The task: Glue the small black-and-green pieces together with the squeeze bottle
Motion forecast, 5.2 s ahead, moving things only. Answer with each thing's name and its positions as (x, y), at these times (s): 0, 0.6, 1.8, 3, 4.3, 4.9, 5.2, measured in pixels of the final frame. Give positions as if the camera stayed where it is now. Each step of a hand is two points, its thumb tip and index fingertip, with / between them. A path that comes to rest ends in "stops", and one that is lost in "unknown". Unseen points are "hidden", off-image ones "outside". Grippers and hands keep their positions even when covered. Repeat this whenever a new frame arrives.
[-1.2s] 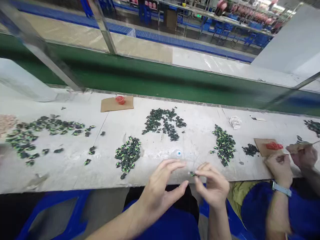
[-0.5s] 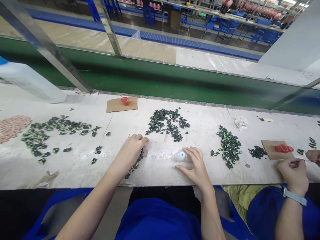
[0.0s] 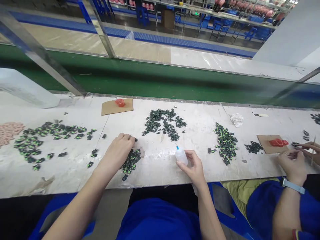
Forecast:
small squeeze glue bottle with blue tip: (181, 156) (189, 156) (181, 158) (192, 151) (185, 144) stops
small black-and-green piece: hidden hidden (163, 161) (163, 160) (167, 156) (170, 162) (170, 163)
small dark green piece: hidden hidden hidden hidden (198, 150) (172, 162) (173, 162)
left hand: (125, 144)/(131, 147) (163, 159)/(165, 161) (160, 161)/(162, 160) (160, 162)/(162, 160) (166, 157)/(168, 155) (169, 164)/(174, 161) (171, 165)/(172, 162)
right hand: (177, 162)/(180, 154) (188, 152)/(187, 155) (178, 155)/(180, 162) (190, 151)/(192, 151) (198, 150)/(198, 149) (173, 164)/(170, 163) (174, 166)/(174, 162)

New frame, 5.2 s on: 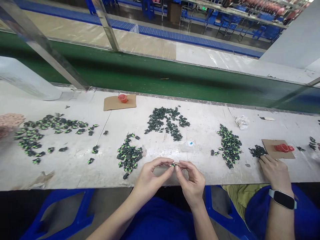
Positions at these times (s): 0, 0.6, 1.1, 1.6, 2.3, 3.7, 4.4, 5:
small squeeze glue bottle with blue tip: (190, 145) (190, 145) (190, 145) (190, 145) (189, 148) (182, 154) stops
small black-and-green piece: (173, 165) (174, 168) (176, 170) (211, 149) hidden hidden hidden hidden
small dark green piece: (175, 164) (176, 169) (178, 170) (211, 149) hidden hidden hidden hidden
left hand: (173, 167)/(175, 164) (173, 171)/(174, 168) (176, 172)/(178, 172) (144, 146)/(147, 143) (136, 149)/(143, 152) (160, 156)/(163, 155) stops
right hand: (177, 168)/(177, 164) (176, 172)/(183, 167) (178, 172)/(185, 170) (211, 151)/(209, 149) (184, 151)/(189, 147) (180, 152)/(179, 155) stops

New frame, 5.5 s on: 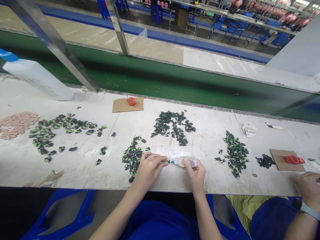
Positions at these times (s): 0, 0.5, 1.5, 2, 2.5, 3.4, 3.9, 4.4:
small squeeze glue bottle with blue tip: (187, 162) (198, 159) (203, 157) stops
small black-and-green piece: (167, 162) (168, 162) hidden hidden (181, 164) hidden hidden (197, 168)
small dark green piece: hidden hidden hidden hidden (183, 167) hidden hidden (198, 169)
right hand: (184, 159)/(183, 163) (193, 158)/(194, 158) (199, 141)/(197, 133) (207, 139)/(205, 138) (185, 171)/(180, 166) (220, 163)/(219, 156) (258, 174)/(242, 164) (194, 171)/(192, 165)

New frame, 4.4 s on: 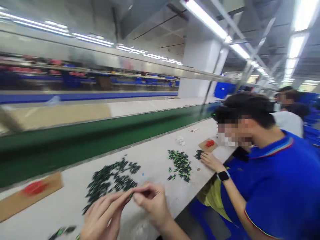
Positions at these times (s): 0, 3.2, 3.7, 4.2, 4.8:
small squeeze glue bottle with blue tip: (142, 179) hidden (150, 189) (152, 188) (151, 190)

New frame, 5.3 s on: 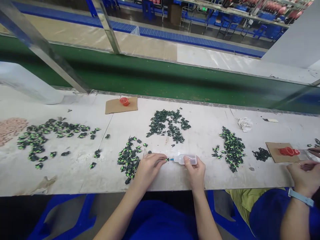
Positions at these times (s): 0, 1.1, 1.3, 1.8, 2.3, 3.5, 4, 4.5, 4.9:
small squeeze glue bottle with blue tip: (186, 159) (185, 159) (186, 160) (186, 160) (199, 152) stops
small black-and-green piece: (167, 159) (167, 159) (167, 160) (168, 159) (167, 160) (166, 165) (165, 164) (169, 166) (173, 165)
small dark green piece: hidden hidden hidden hidden hidden (180, 174) (177, 171) (179, 171) (177, 167)
left hand: (165, 159)/(167, 160) (165, 158)/(167, 160) (165, 158)/(167, 160) (165, 159)/(167, 160) (165, 160)/(167, 159) (166, 173)/(167, 162) (165, 166)/(163, 163) (167, 167)/(168, 166) (171, 166)/(174, 164)
right hand: (185, 157)/(185, 162) (185, 156)/(184, 162) (186, 156)/(185, 161) (185, 157)/(184, 162) (196, 154)/(202, 153) (188, 169)/(182, 169) (177, 171)/(172, 167) (180, 170)/(177, 169) (178, 167)/(177, 166)

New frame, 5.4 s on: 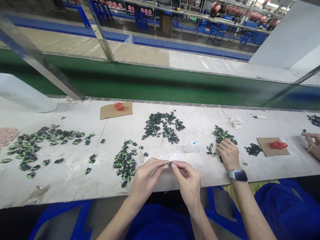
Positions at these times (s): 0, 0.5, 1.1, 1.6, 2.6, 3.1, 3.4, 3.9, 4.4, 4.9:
small squeeze glue bottle with blue tip: (192, 146) (192, 146) (192, 146) (192, 146) (195, 160) (184, 161) (182, 162) stops
small black-and-green piece: (169, 164) (170, 167) (175, 169) (213, 156) hidden hidden hidden hidden hidden hidden
small dark green piece: (171, 164) (172, 167) (176, 169) (213, 156) hidden hidden hidden hidden hidden hidden
left hand: (167, 165)/(171, 164) (169, 170)/(171, 167) (174, 171)/(176, 169) (134, 164)/(149, 158) (161, 172)/(163, 167) (161, 162)/(162, 162) stops
right hand: (171, 165)/(169, 165) (174, 171)/(171, 169) (177, 171)/(176, 162) (214, 157)/(212, 155) (191, 159)/(190, 155) (179, 159)/(181, 163) stops

